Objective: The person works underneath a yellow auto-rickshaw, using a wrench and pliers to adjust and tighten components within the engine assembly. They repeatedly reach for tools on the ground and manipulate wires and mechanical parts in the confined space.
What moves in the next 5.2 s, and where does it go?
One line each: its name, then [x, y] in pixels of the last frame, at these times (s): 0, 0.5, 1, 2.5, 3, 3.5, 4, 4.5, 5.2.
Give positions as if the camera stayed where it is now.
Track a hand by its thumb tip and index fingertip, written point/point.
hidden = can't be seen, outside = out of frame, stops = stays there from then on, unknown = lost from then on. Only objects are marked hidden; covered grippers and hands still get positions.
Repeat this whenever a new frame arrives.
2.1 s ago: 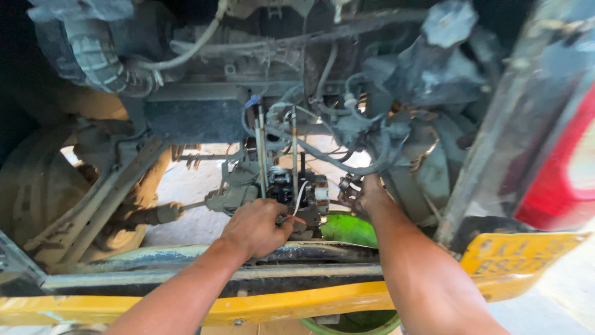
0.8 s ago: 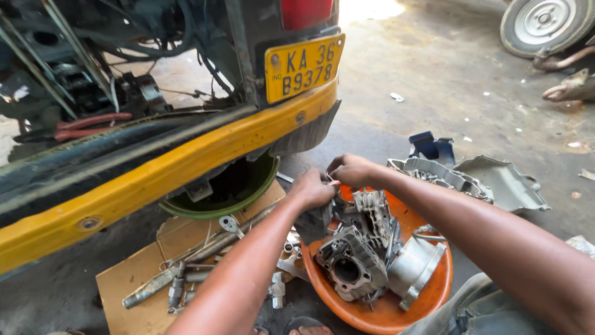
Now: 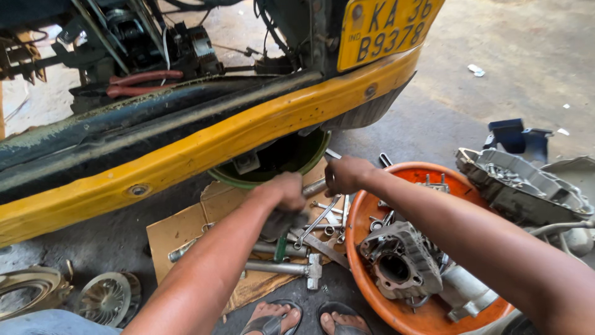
grey cloth rag: [280, 224] [262, 239] [265, 239] [289, 223] [114, 196] [29, 196] [25, 186] [126, 110] [128, 114]
steel ring spanner: hidden hidden hidden [302, 174] [190, 117] [126, 98] [216, 28] [226, 39] [230, 11]
left hand: [300, 200]/[294, 193] [272, 222]/[275, 215] [283, 213]/[284, 205] [307, 184]/[295, 183] [145, 157]/[157, 139] [11, 171]/[51, 148] [39, 92]/[4, 95] [100, 46]/[100, 47] [107, 39]/[109, 42]
right hand: [329, 196]/[334, 187] [331, 201]/[324, 196] [316, 207]/[318, 204] [301, 179]/[302, 185] [228, 94]/[223, 97] [164, 64]/[168, 65] [237, 48]/[243, 60] [238, 53]/[223, 53] [228, 29]/[227, 25]

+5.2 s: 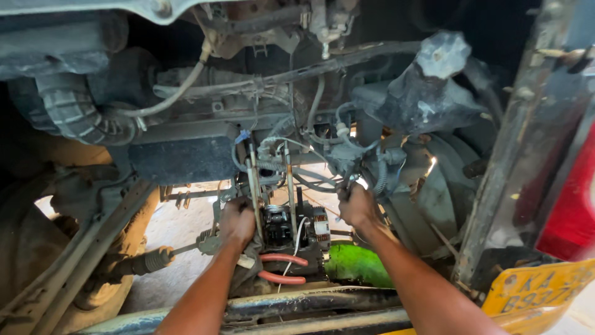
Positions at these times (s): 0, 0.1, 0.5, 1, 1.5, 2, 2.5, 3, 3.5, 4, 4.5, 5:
steel ring spanner: [348, 186] [347, 185] [337, 183] [334, 181] [330, 182] [322, 173] [327, 176] [330, 181] [335, 208] [328, 239] [337, 261] [339, 248]
right hand: [342, 199]/[342, 195] [345, 192]/[338, 186] [333, 195]/[333, 186] [331, 186]/[331, 186] [326, 188]/[323, 186] [317, 177]/[322, 189] [323, 176]/[327, 180] [324, 181]/[323, 193] [332, 204]/[336, 211] [331, 229]/[339, 228] [335, 262]/[333, 260] [325, 231]/[336, 231]

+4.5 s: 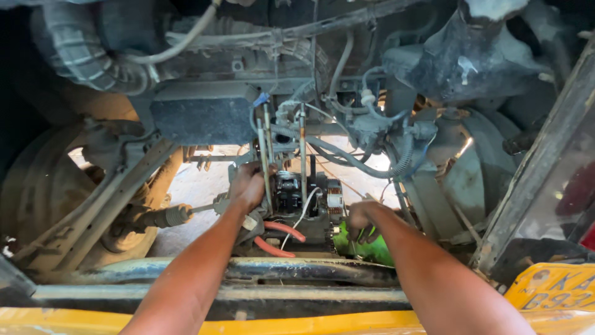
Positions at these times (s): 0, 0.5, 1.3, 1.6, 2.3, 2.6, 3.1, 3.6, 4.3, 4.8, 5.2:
steel ring spanner: [352, 239] [357, 227] [360, 202] [344, 184] [354, 174] [354, 171] [355, 167] [356, 167] [350, 172] [355, 174] [356, 171]
right hand: [350, 240]/[348, 238] [343, 208]/[355, 208] [350, 198]/[357, 205] [357, 195]/[351, 197] [349, 192]/[350, 194] [346, 181]/[345, 182] [350, 178]/[349, 181] [349, 178]/[348, 183] [343, 188]/[343, 193] [347, 186]/[342, 185] [348, 180]/[355, 181]

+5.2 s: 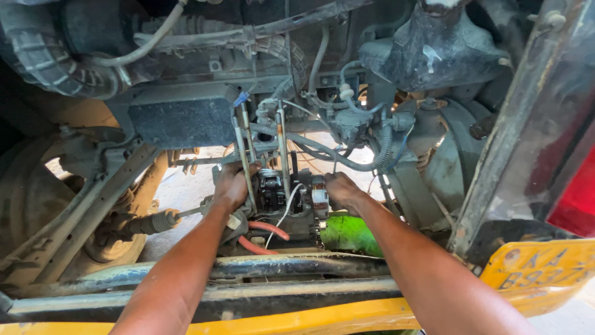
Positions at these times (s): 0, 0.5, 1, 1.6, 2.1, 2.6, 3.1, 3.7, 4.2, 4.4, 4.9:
steel ring spanner: [335, 167] [334, 159] [334, 173] [331, 210] [330, 228] [334, 239] [354, 222] [350, 222] [333, 221] [338, 232] [342, 228]
right hand: [326, 175]/[335, 176] [328, 160]/[328, 174] [328, 170]/[327, 186] [339, 193]/[326, 201] [328, 229]/[324, 233] [333, 225]/[336, 231] [333, 186]/[328, 191] [332, 192]/[324, 196] [326, 195]/[320, 199] [331, 200]/[322, 197] [328, 202]/[322, 201]

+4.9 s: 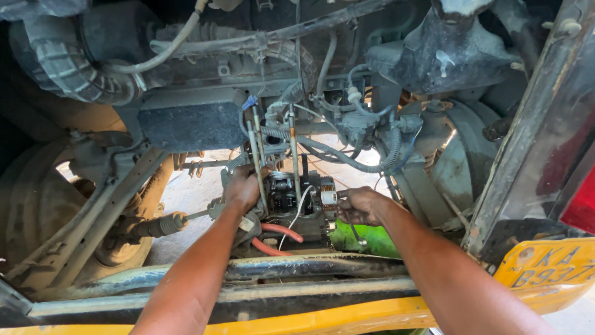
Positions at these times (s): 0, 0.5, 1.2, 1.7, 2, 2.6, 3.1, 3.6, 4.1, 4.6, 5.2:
steel ring spanner: [353, 228] [348, 227] [344, 228] [344, 234] [343, 205] [348, 213] [364, 214] [361, 217] [357, 215] [348, 219] [349, 216]
left hand: [268, 168]/[258, 168] [269, 169]/[260, 168] [265, 165]/[266, 178] [267, 167]/[270, 176] [266, 168]/[268, 176] [266, 168]/[269, 171] [264, 168]/[262, 173] stops
right hand: [339, 202]/[333, 201] [344, 218]/[340, 227] [343, 233]/[346, 240] [340, 234]/[342, 232] [335, 208]/[339, 205] [345, 181]/[348, 181] [341, 183]/[340, 190] [341, 181]/[339, 187] [339, 189]/[335, 193] [341, 197]/[333, 191] [341, 199]/[333, 190]

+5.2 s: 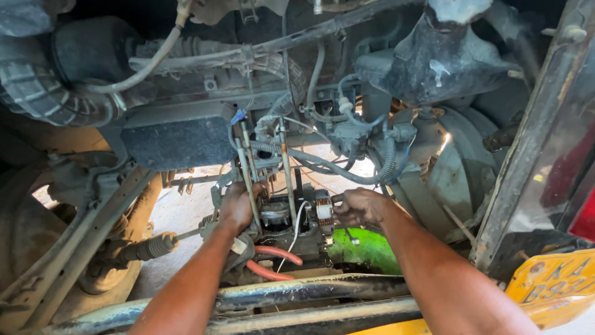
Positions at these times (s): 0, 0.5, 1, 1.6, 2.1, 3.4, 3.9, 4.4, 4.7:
steel ring spanner: [347, 229] [350, 234] [347, 235] [338, 226] [341, 251] [354, 221] [350, 215] [347, 208] [347, 218]
left hand: [259, 184]/[252, 189] [259, 184]/[250, 189] [260, 185]/[259, 191] [265, 185]/[262, 198] [266, 186]/[259, 200] [266, 186]/[262, 196] [266, 185]/[263, 195] stops
right hand: [337, 211]/[329, 203] [339, 213]/[331, 204] [339, 218]/[336, 226] [337, 229]/[340, 238] [337, 248]/[345, 256] [338, 222]/[344, 225] [336, 211]/[339, 216] [334, 208]/[339, 210] [336, 213]/[340, 214]

